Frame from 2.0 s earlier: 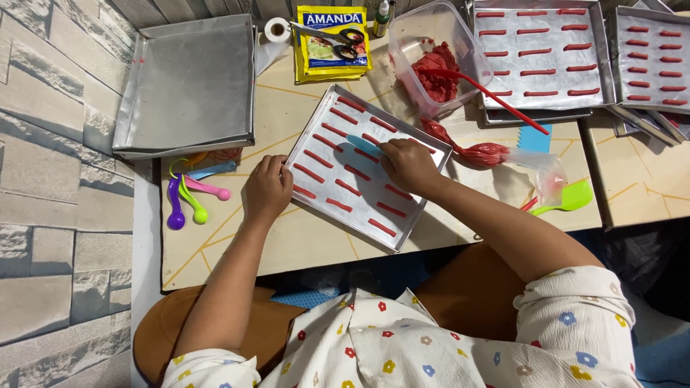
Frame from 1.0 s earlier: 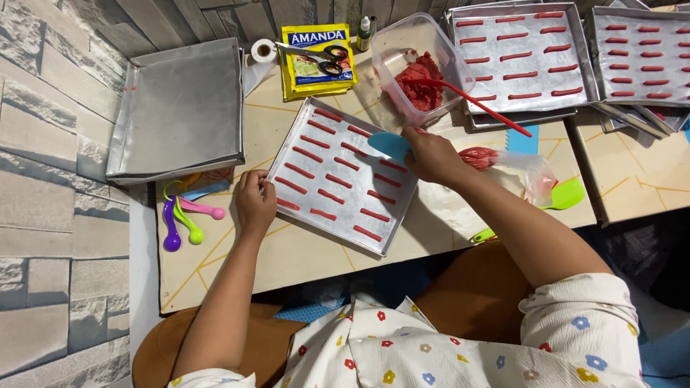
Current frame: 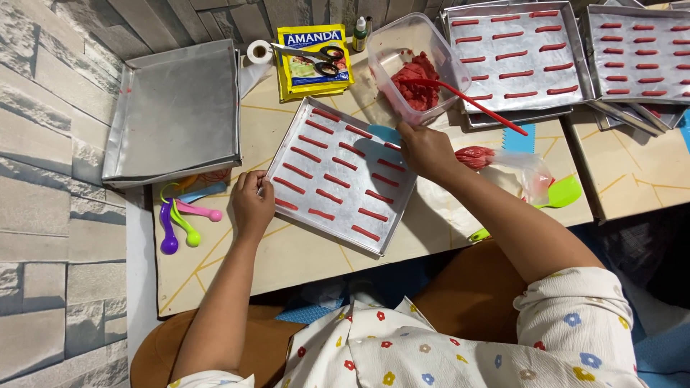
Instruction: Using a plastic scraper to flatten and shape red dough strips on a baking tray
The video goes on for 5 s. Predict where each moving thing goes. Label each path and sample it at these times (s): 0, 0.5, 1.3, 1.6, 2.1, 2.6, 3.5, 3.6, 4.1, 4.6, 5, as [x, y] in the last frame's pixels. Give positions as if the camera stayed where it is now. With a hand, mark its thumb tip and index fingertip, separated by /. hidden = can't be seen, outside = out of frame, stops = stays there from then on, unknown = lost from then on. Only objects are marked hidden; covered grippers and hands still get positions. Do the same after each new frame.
blue plastic scraper: [385, 135] [386, 136] [384, 143] [383, 144] [378, 154] [378, 153] [375, 156] [374, 160] [376, 157] [369, 153] [377, 164]
right hand: [405, 143]/[400, 131] [405, 145]/[395, 131] [404, 152]/[399, 140] [403, 154]/[398, 144] [396, 163]/[387, 147] [395, 161]/[389, 149] [396, 162]/[385, 148] [392, 168]/[384, 158] [394, 163]/[386, 151] [383, 162]/[380, 150] [392, 174]/[386, 160]

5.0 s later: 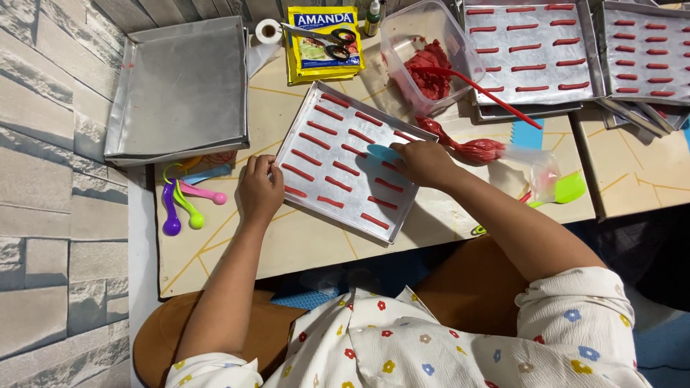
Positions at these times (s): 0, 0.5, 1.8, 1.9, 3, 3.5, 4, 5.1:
blue plastic scraper: [384, 153] [381, 156] [369, 170] [370, 167] [367, 173] [359, 153] [348, 163] [348, 171]
metal baking tray with red dough strips: [353, 162] [352, 162] [345, 159] [344, 158] [346, 159] [365, 163] stops
left hand: [273, 166]/[275, 162] [272, 167]/[274, 163] [264, 163]/[265, 160] [264, 164]/[265, 161] [267, 165]/[268, 161] [287, 172]/[290, 166] stops
right hand: [400, 163]/[394, 149] [399, 168]/[393, 155] [387, 177]/[380, 165] [388, 175]/[381, 164] [386, 180]/[377, 166] [374, 162]/[369, 152] [366, 170]/[355, 159] [365, 179]/[360, 172]

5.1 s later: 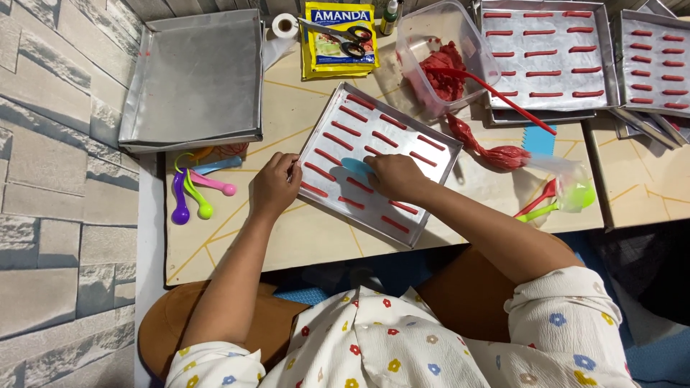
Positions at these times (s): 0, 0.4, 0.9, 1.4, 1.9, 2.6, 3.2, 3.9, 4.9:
blue plastic scraper: [358, 168] [357, 173] [353, 179] [348, 191] [344, 193] [341, 194] [370, 184] [363, 197] [371, 176]
metal baking tray with red dough strips: [375, 165] [374, 165] [374, 166] [372, 164] [370, 158] [370, 157] [356, 153] stops
left hand: [297, 165]/[298, 160] [296, 165]/[298, 161] [296, 166]/[297, 161] [295, 166]/[296, 162] [293, 165]/[294, 160] [293, 164]/[294, 160] [274, 155]/[277, 150] stops
right hand: [375, 176]/[370, 170] [374, 183]/[368, 173] [368, 188]/[363, 177] [363, 201]/[360, 190] [362, 203]/[357, 195] [358, 204]/[354, 195] [383, 195]/[381, 184] [376, 208]/[371, 196] [383, 189]/[381, 173]

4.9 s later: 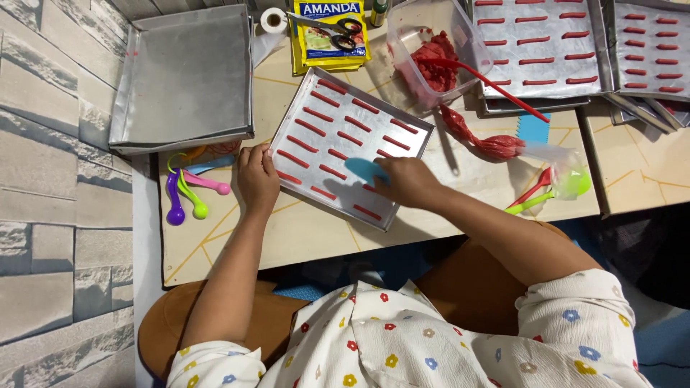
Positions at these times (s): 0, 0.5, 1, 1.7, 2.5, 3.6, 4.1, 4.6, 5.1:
blue plastic scraper: [365, 170] [370, 173] [368, 177] [368, 175] [328, 153] [337, 135] [334, 141] [332, 146] [347, 133]
right hand: [378, 183]/[375, 167] [385, 184]/[380, 170] [382, 187]/[376, 171] [383, 187]/[378, 171] [341, 165]/[341, 156] [348, 150]/[348, 134] [348, 153]/[344, 138] [347, 158]/[344, 145] [362, 147]/[359, 133]

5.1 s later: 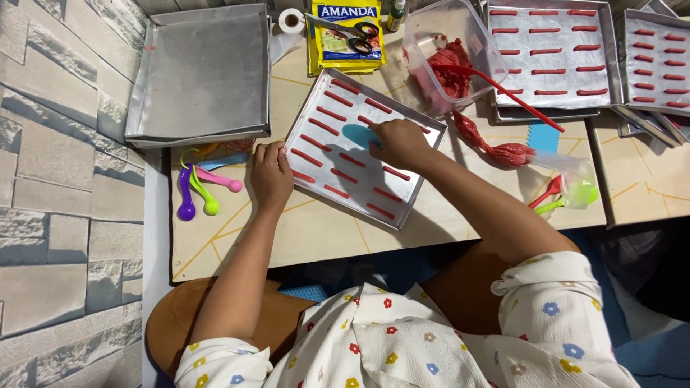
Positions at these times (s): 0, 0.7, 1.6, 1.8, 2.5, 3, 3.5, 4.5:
blue plastic scraper: [360, 135] [390, 163] [395, 149] [404, 138] [396, 147] [395, 148] [380, 121] [362, 124]
right hand: [374, 149]/[372, 135] [405, 175]/[400, 159] [408, 164]/[408, 148] [413, 152]/[415, 134] [408, 160]/[407, 147] [410, 162]/[406, 147] [387, 137]/[396, 130] [371, 137]/[376, 123]

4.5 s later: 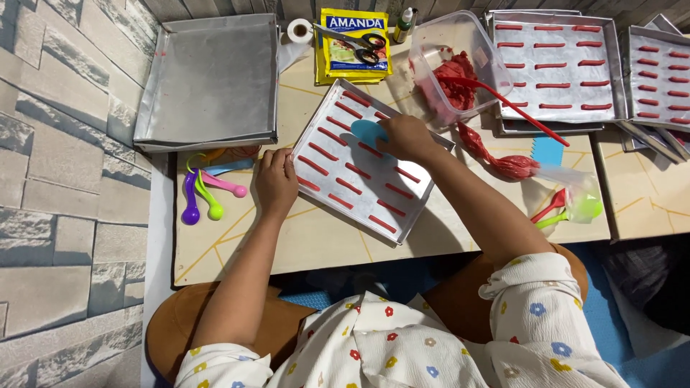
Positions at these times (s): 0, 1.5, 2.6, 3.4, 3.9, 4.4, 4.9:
blue plastic scraper: [369, 133] [378, 120] [372, 127] [380, 110] [375, 129] stops
right hand: [377, 146]/[382, 133] [384, 134]/[393, 124] [380, 139]/[386, 130] [388, 124]/[397, 116] [384, 142]/[393, 136] stops

